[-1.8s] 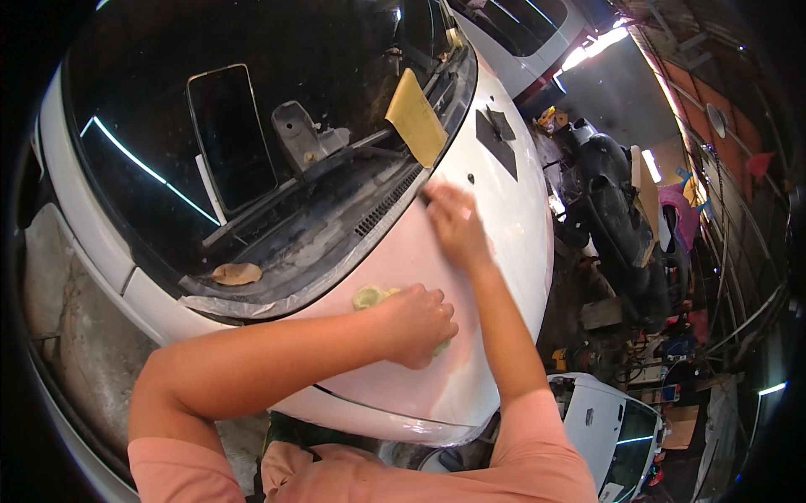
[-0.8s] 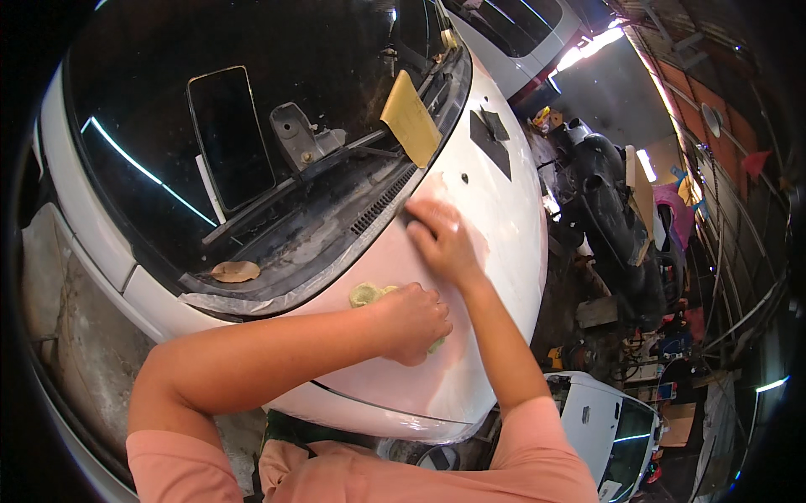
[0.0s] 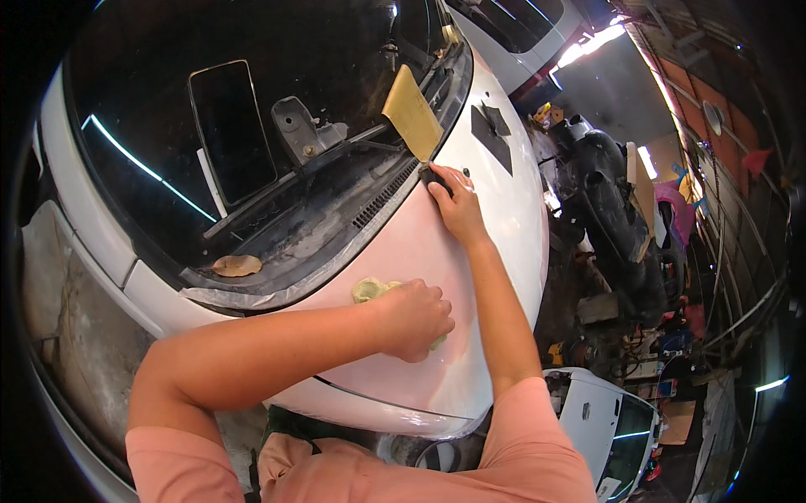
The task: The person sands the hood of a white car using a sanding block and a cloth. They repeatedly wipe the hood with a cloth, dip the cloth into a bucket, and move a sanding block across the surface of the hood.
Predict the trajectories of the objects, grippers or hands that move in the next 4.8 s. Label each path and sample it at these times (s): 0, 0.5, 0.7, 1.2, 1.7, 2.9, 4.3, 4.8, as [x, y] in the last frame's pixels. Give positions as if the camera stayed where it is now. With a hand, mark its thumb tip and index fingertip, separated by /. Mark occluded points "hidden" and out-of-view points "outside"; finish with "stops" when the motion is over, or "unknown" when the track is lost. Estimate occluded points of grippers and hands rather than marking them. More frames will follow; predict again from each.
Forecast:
light green cloth: [374, 292] [363, 288] [368, 290] [372, 271] [363, 269] [409, 254] stops
black sanding block with sandpaper: [435, 182] [413, 204] [426, 191] [442, 168] [447, 186] [454, 240] [435, 317] [457, 295]
left hand: [418, 343]/[427, 327] [411, 335]/[418, 320] [414, 341]/[423, 324] [425, 305]/[428, 291] [422, 306]/[424, 285] [407, 261]/[406, 237] [404, 264]/[404, 236] [410, 263]/[411, 236]
right hand: [431, 190]/[430, 171] [415, 218]/[418, 199] [425, 201]/[428, 184] [438, 175]/[440, 164] [445, 194]/[447, 180] [453, 219]/[465, 209] [437, 305]/[443, 280] [458, 282]/[463, 261]

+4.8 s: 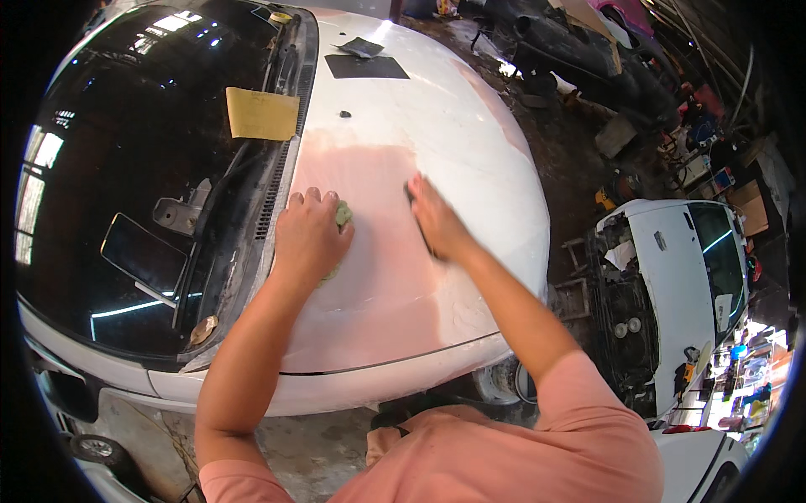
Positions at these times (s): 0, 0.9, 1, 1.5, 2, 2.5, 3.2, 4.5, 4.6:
light green cloth: [343, 218] [341, 219] [356, 212] [361, 213] [348, 225] [546, 246] [495, 173] [505, 177] [507, 175]
black sanding block with sandpaper: [422, 220] [390, 214] [402, 166] [404, 163] [378, 259] [379, 253] [389, 261] [394, 210] [395, 214]
left hand: [343, 226]/[328, 204] [343, 229]/[326, 210] [356, 223]/[340, 203] [362, 223]/[348, 203] [353, 176]/[354, 169] [397, 253]/[344, 215] [389, 263]/[386, 239] [384, 215]/[383, 196] [385, 220]/[384, 201]
right hand: [416, 207]/[411, 185] [383, 202]/[376, 178] [393, 146]/[391, 127] [393, 143]/[394, 128] [402, 212]/[400, 188] [569, 231]/[546, 221] [490, 162]/[491, 167] [501, 168]/[499, 173] [502, 169]/[500, 174]

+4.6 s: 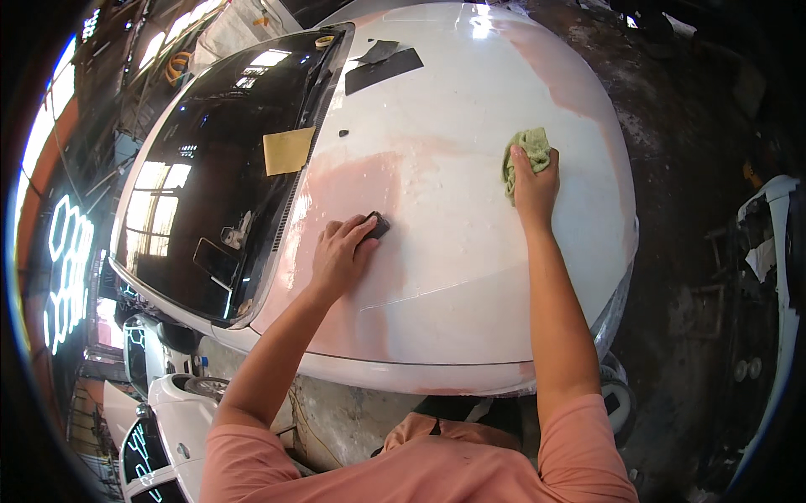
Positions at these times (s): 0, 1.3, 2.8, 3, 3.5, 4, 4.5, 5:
light green cloth: [528, 155] [521, 156] [517, 159] [515, 157] [505, 160] [503, 157] [511, 156] [520, 156]
black sanding block with sandpaper: [365, 230] [361, 210] [355, 185] [351, 204] [344, 173] [353, 154] [373, 167] [362, 212]
left hand: [370, 234]/[371, 214] [367, 210]/[365, 192] [360, 199]/[356, 183] [359, 206]/[354, 189] [354, 186]/[351, 171] [369, 160]/[358, 151] [381, 177]/[372, 165] [365, 216]/[365, 197]
right hand: [511, 148]/[522, 153] [508, 147]/[520, 149] [505, 147]/[518, 149] [503, 148]/[517, 150] [497, 149]/[511, 150] [495, 148]/[507, 151] [499, 148]/[511, 152] [508, 147]/[522, 151]

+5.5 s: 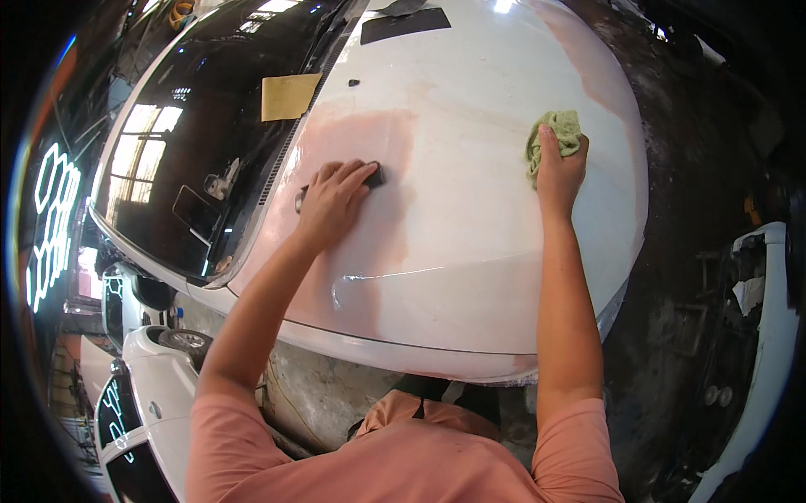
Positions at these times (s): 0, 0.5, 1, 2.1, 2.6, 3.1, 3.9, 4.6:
light green cloth: [554, 138] [549, 140] [552, 148] [593, 395] [563, 408] [563, 418] [251, 160] [255, 206]
black sanding block with sandpaper: [350, 184] [337, 202] [347, 196] [357, 217] [349, 205] [351, 212] [344, 222] [356, 217]
left hand: [360, 178]/[368, 161] [353, 204]/[361, 183] [368, 197]/[374, 175] [379, 222]/[391, 204] [351, 214]/[360, 189] [357, 227]/[366, 199] [261, 149]/[277, 132] [334, 212]/[339, 171]
right hand: [543, 126]/[557, 130] [540, 128]/[554, 132] [545, 141]/[556, 128] [596, 393]/[616, 383] [569, 403]/[580, 406] [571, 416]/[586, 410] [347, 189]/[387, 173] [381, 200]/[412, 196]

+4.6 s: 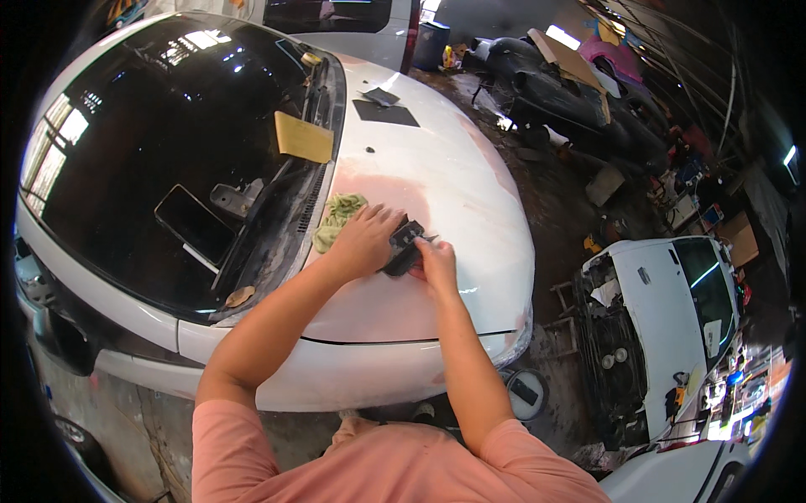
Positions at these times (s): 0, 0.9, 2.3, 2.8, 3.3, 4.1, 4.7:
light green cloth: [338, 220] [338, 220] [338, 220] [338, 220] [338, 220] [365, 227] [380, 169]
black sanding block with sandpaper: [403, 248] [404, 215] [423, 221] [421, 216] [427, 224] [399, 194] [383, 201]
left hand: [383, 243]/[398, 211] [397, 224]/[394, 169] [400, 213]/[410, 208] [404, 212]/[417, 206] [410, 217]/[417, 210] [375, 228]/[369, 189] [373, 172]/[369, 165]
right hand: [416, 238]/[423, 240] [420, 224]/[418, 177] [427, 244]/[447, 223] [418, 248]/[436, 224] [434, 218]/[446, 196] [397, 205]/[400, 188] [376, 218]/[374, 203]

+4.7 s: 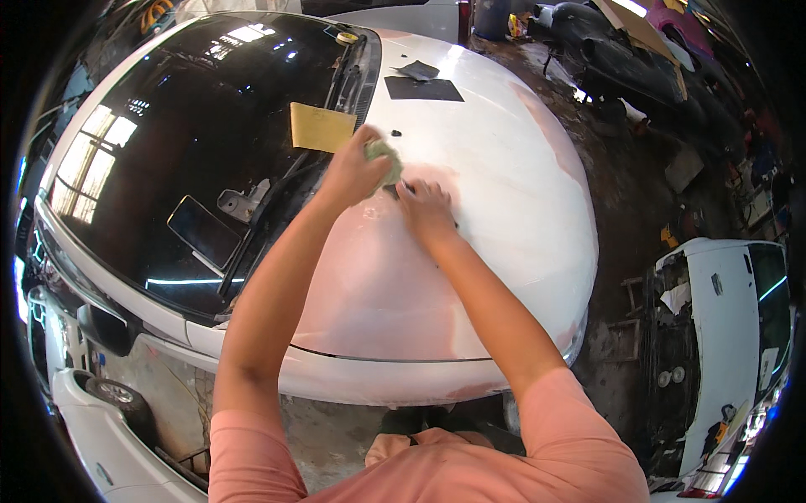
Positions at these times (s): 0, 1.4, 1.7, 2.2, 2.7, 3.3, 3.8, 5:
light green cloth: [383, 161] [335, 259] [337, 255] [331, 263] [334, 264] [345, 253] [337, 247] [399, 156]
black sanding block with sandpaper: [405, 192] [395, 226] [374, 183] [383, 228] [378, 225] [385, 144] [388, 162] hidden
left hand: [379, 164]/[378, 155] [385, 283]/[386, 275] [392, 277]/[395, 270] [384, 280]/[386, 272] [389, 283]/[391, 275] [397, 284]/[400, 269] [392, 266]/[387, 245] [405, 171]/[401, 159]
right hand: [399, 212]/[397, 194] [397, 227]/[382, 209] [390, 198]/[376, 181] [395, 235]/[380, 217] [390, 225]/[375, 209] [392, 165]/[387, 152] [392, 178]/[385, 161] [409, 178]/[406, 163]

